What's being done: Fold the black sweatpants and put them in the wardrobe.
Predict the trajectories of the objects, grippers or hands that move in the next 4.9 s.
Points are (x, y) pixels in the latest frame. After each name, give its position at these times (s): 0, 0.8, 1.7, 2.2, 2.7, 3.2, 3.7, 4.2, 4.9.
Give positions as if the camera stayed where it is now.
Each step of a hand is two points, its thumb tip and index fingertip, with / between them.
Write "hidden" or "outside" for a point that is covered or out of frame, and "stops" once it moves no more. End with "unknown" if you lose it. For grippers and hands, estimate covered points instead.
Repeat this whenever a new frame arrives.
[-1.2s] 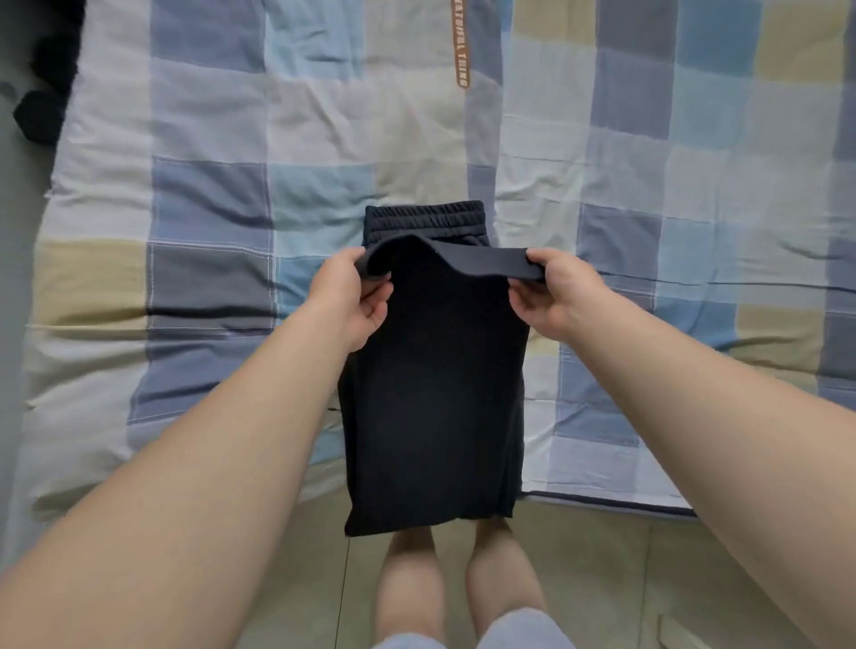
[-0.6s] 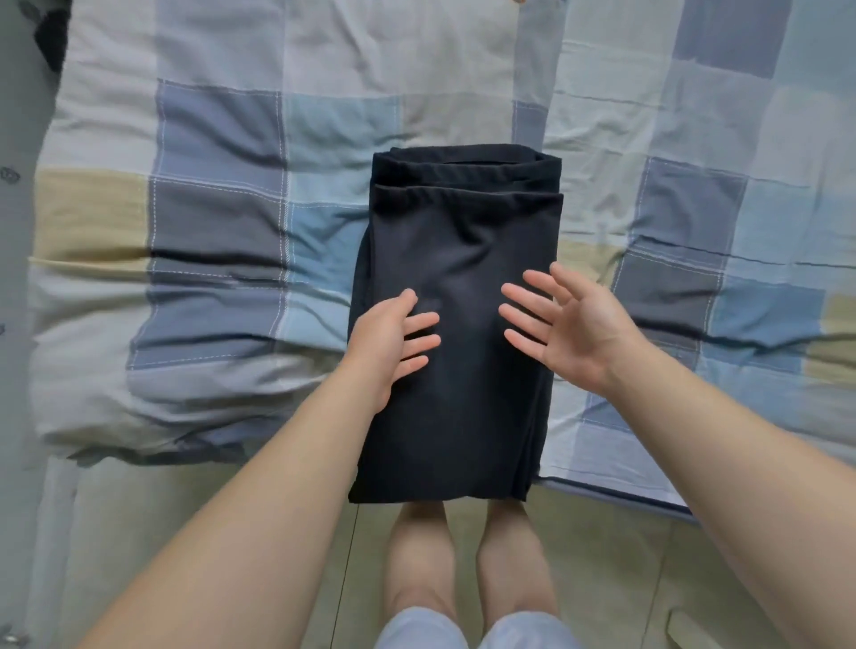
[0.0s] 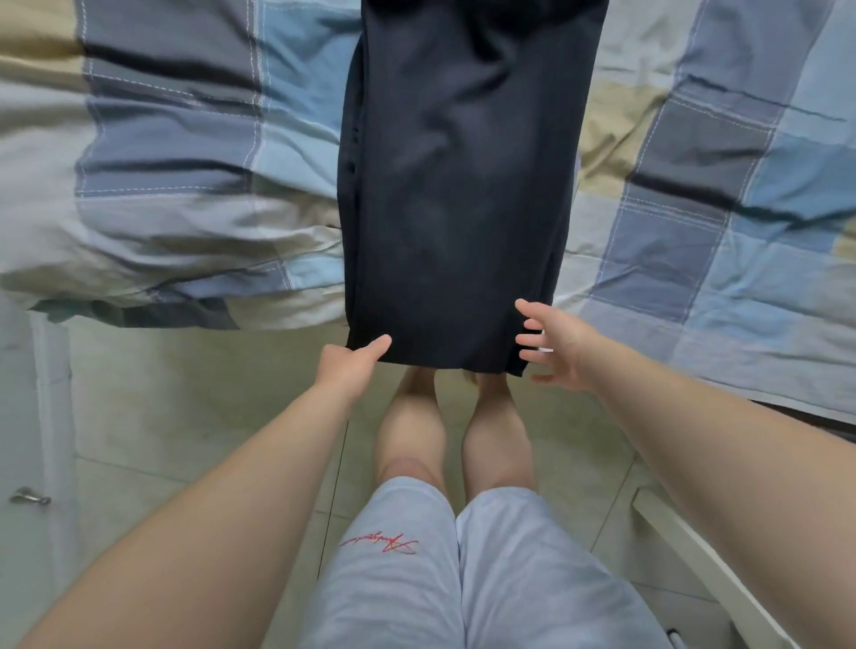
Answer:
black sweatpants: (461, 174) (463, 221) (474, 157) (489, 113) (480, 119) (485, 137) (515, 304) (610, 464) outside
left hand: (386, 336)/(361, 355) (399, 363)/(386, 361) (330, 186)/(341, 179) (448, 43)/outside (453, 123)/outside (462, 98)/(445, 134) (497, 263)/(478, 294) (597, 400)/(557, 345) unknown
right hand: (512, 306)/(518, 326) (497, 365)/(517, 371) (613, 197)/(615, 199) (552, 42)/(593, 7) (514, 130)/(577, 90) (548, 119)/(560, 118) (597, 279)/(575, 293) (770, 511)/(747, 509) unknown

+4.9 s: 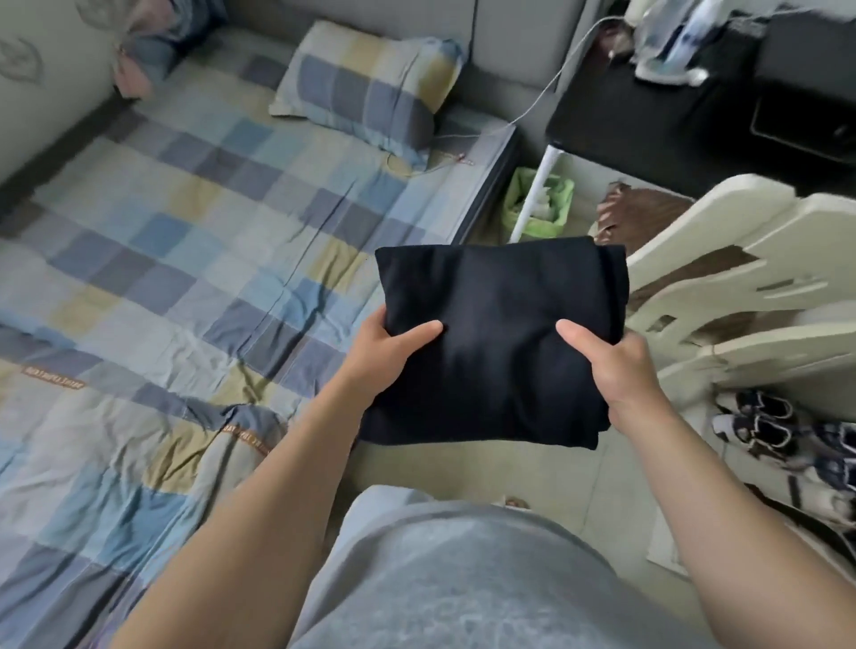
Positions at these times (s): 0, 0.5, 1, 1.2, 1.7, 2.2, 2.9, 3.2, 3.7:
black sweatpants: (495, 344) outside outside outside outside outside outside outside outside
left hand: (441, 326)/(428, 312) (842, 237)/(807, 210) outside outside outside outside outside outside outside
right hand: (558, 325)/(562, 323) outside outside outside outside outside outside outside outside

